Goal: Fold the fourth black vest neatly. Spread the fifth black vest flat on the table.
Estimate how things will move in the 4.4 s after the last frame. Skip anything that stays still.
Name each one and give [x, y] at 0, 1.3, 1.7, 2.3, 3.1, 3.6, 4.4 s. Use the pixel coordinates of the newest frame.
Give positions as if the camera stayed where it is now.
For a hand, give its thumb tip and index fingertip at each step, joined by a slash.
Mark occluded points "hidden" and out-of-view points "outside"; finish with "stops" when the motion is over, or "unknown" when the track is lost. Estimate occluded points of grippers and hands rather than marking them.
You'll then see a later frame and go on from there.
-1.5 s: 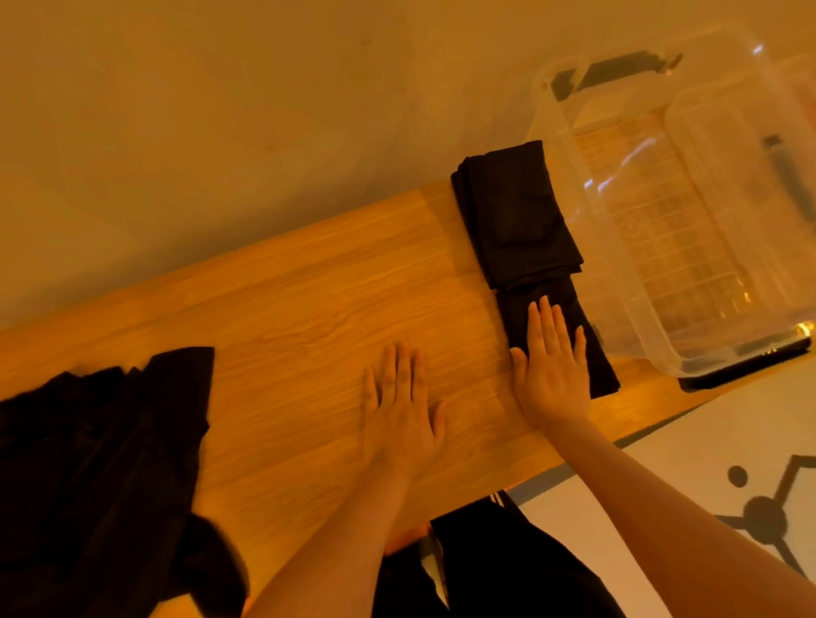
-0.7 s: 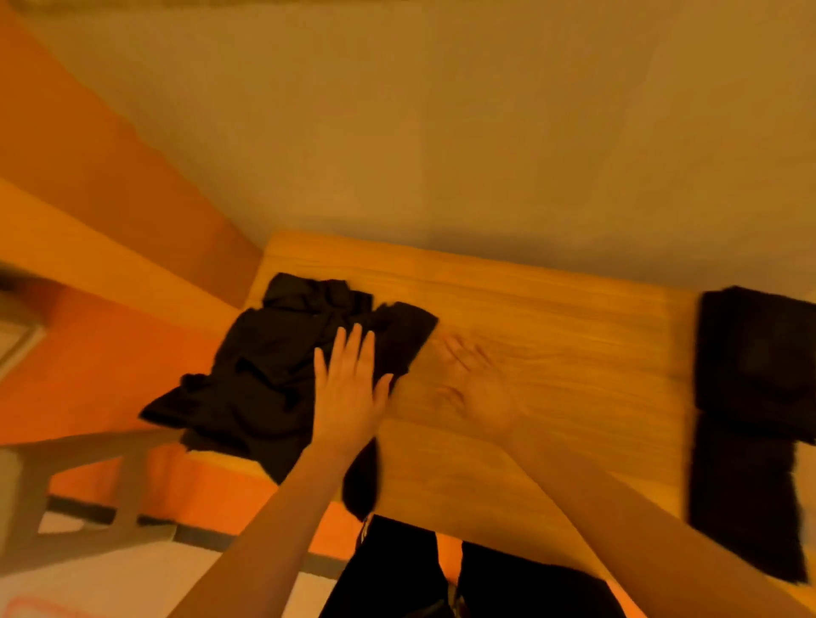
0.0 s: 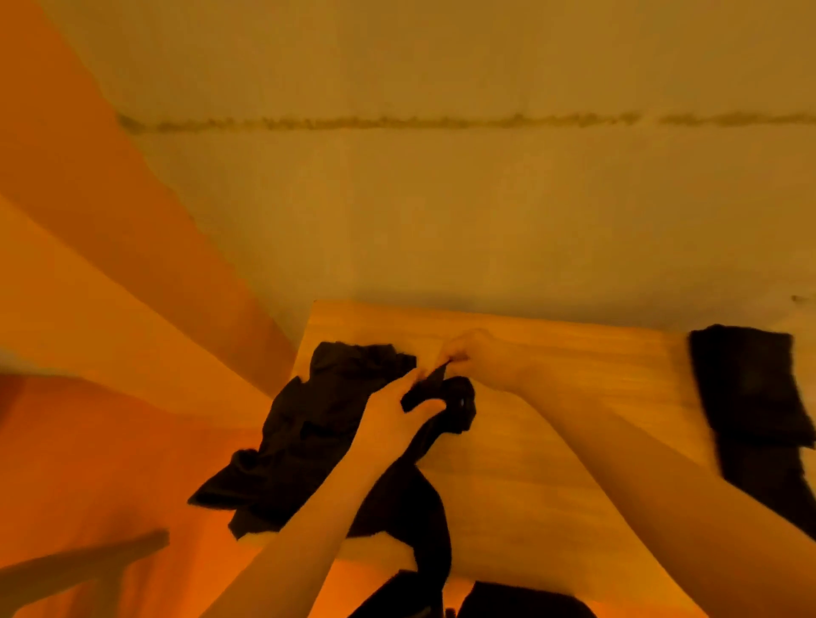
black sleeveless vest: [414, 452] outside outside outside [697, 31] outside outside

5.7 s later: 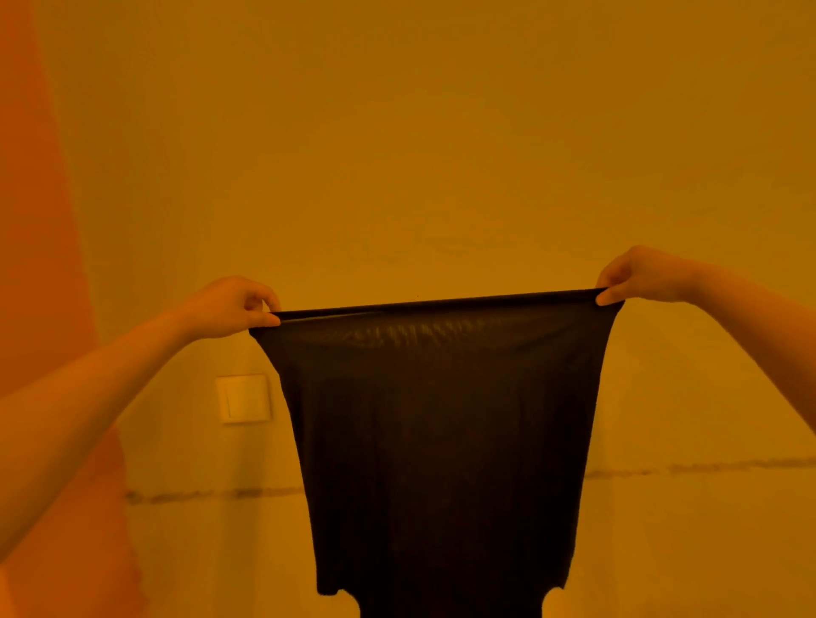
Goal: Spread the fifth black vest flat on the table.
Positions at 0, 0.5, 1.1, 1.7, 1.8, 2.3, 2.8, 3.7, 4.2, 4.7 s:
black sleeveless vest: [444, 459] [443, 460] [444, 470] [454, 490] [453, 498] [470, 493] outside outside [496, 591] outside
left hand: [278, 318]/[277, 315] [277, 308]/[267, 307] [284, 307]/[279, 301] [301, 348]/[303, 345] [311, 352]/[310, 348] [316, 370]/[316, 363] outside [337, 487]/[338, 482] [287, 481]/[298, 462] outside
right hand: [597, 303]/[602, 302] [596, 297]/[603, 296] [597, 306]/[599, 301] [602, 345]/[598, 343] [595, 355]/[593, 351] [593, 351]/[590, 340] outside [681, 516]/[674, 503] [737, 492]/[728, 482] outside

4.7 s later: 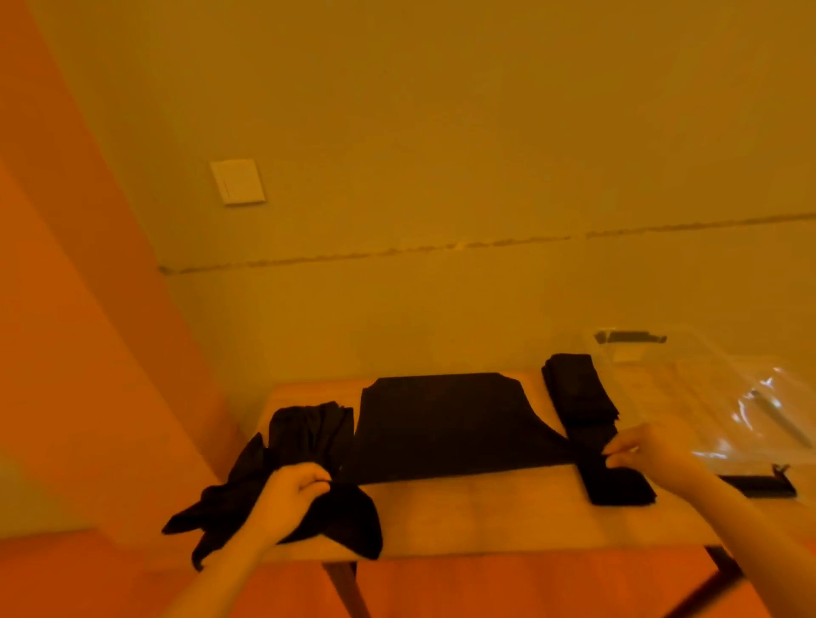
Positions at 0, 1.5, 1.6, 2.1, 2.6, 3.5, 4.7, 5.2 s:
black sleeveless vest: [446, 428] [444, 459] [451, 453] [452, 417] [446, 411] [460, 472] [465, 389] [453, 411]
left hand: [322, 488]/[330, 493] [332, 454]/[339, 457] [335, 428]/[341, 426] [348, 369]/[352, 373] [363, 354]/[354, 351] [420, 504]/[401, 499] [356, 365]/[361, 370] [314, 347]/[318, 349]
right hand: [611, 469]/[608, 464] [595, 431]/[584, 430] [587, 412]/[578, 409] [558, 355]/[553, 356] [509, 337]/[508, 333] [514, 486]/[518, 465] [591, 363]/[582, 365] [617, 337]/[604, 338]

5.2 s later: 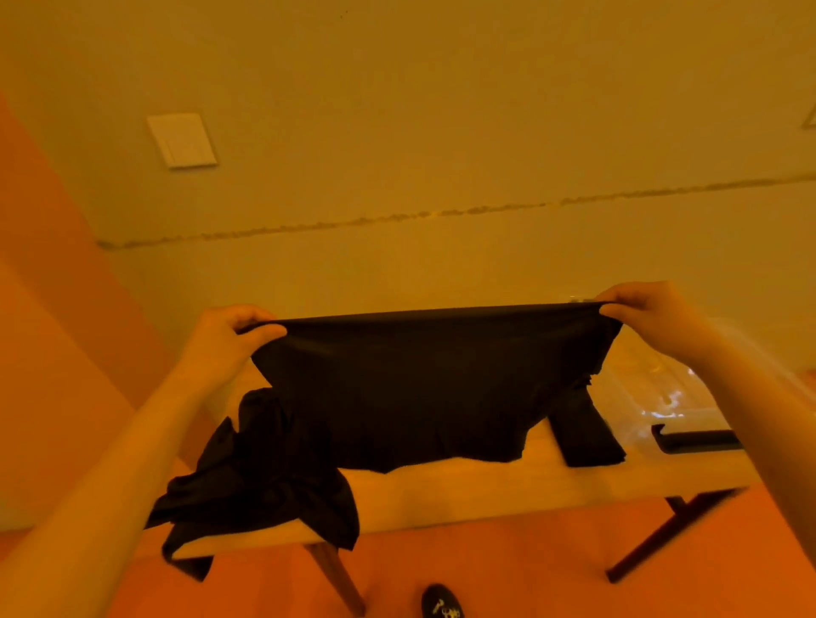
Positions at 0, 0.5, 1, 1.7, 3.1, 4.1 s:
black sleeveless vest: [436, 389] [431, 415] [437, 399] [434, 397] [447, 451] [448, 453]
left hand: [283, 326]/[286, 328] [319, 354]/[324, 355] [355, 352]/[349, 344] [405, 463]/[393, 437] [378, 566]/[401, 511] [370, 539]/[365, 545]
right hand: [601, 306]/[588, 307] [548, 326]/[534, 327] [483, 334]/[481, 322] [479, 421]/[482, 410] [566, 538]/[528, 506] [564, 507]/[563, 513]

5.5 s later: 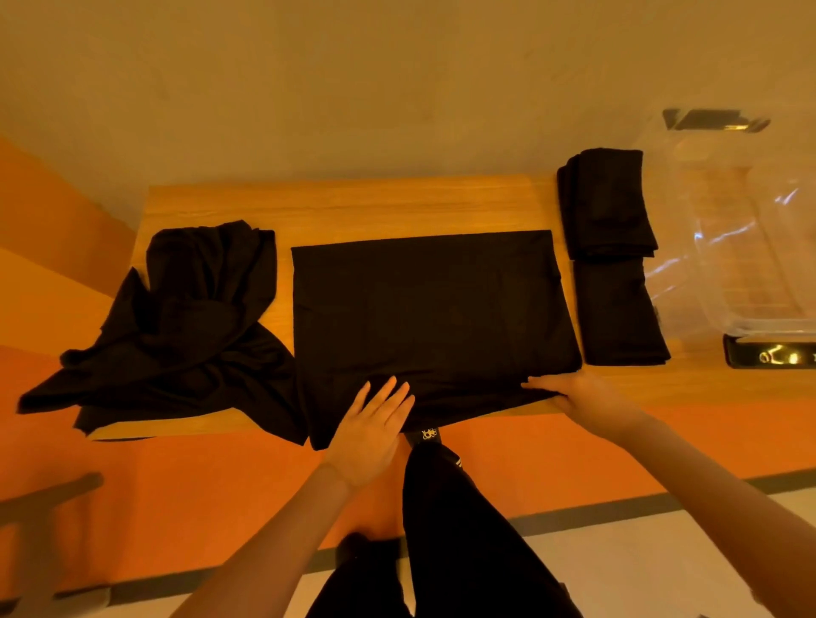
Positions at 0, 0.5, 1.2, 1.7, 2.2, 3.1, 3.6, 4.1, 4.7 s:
black sleeveless vest: [433, 331] [435, 314] [434, 288] [433, 290] [430, 283] [431, 285] [417, 296] [414, 306] [413, 317]
left hand: [394, 439]/[408, 408] [328, 354]/[339, 361] [315, 251]/[319, 251] [315, 243]/[315, 246] [390, 279]/[379, 260] [399, 260]/[375, 227] [425, 326]/[418, 293] [428, 401]/[424, 362] [383, 433]/[407, 415]
right hand: [547, 391]/[521, 372] [551, 341]/[550, 348] [536, 235]/[535, 235] [544, 233]/[541, 239] [470, 259]/[469, 234] [475, 284]/[478, 269] [451, 319]/[456, 291] [456, 388]/[459, 351] [499, 438]/[457, 399]

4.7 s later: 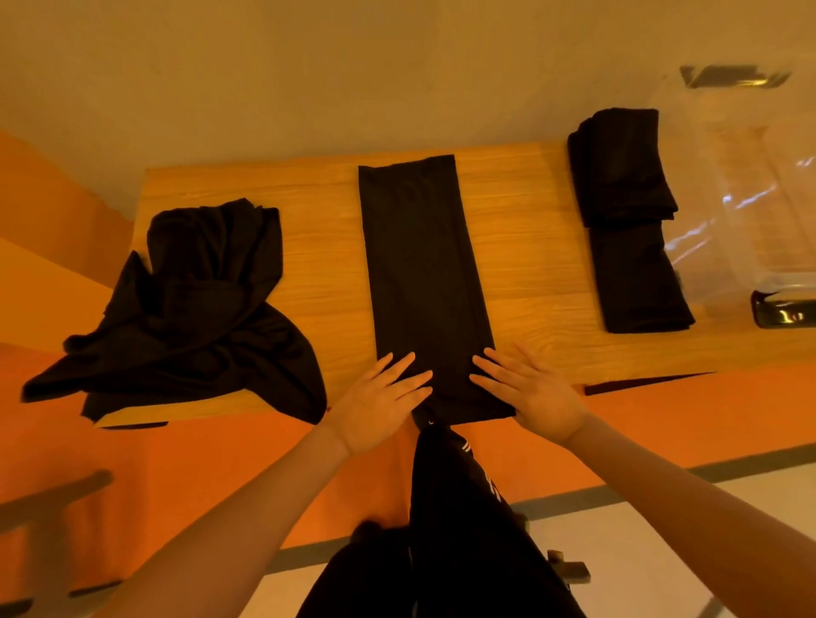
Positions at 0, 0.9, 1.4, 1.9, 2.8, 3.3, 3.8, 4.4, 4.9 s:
black sleeveless vest: [427, 293] [431, 273] [434, 263] [441, 263] [437, 307] [428, 299] [428, 289] stops
left hand: [401, 412]/[424, 393] [472, 321]/[429, 285] [448, 281]/[458, 290] [414, 302]/[418, 305] [388, 283]/[402, 277] [373, 234]/[380, 243] [375, 217]/[379, 230] [397, 240]/[394, 230] [401, 363]/[395, 331]
right hand: [520, 414]/[475, 375] [455, 267]/[479, 281] [460, 259]/[460, 270] [508, 257]/[494, 262] [492, 266]/[476, 267] [461, 229]/[459, 233] [462, 220]/[466, 224] [451, 236]/[452, 215] [460, 358]/[455, 330]

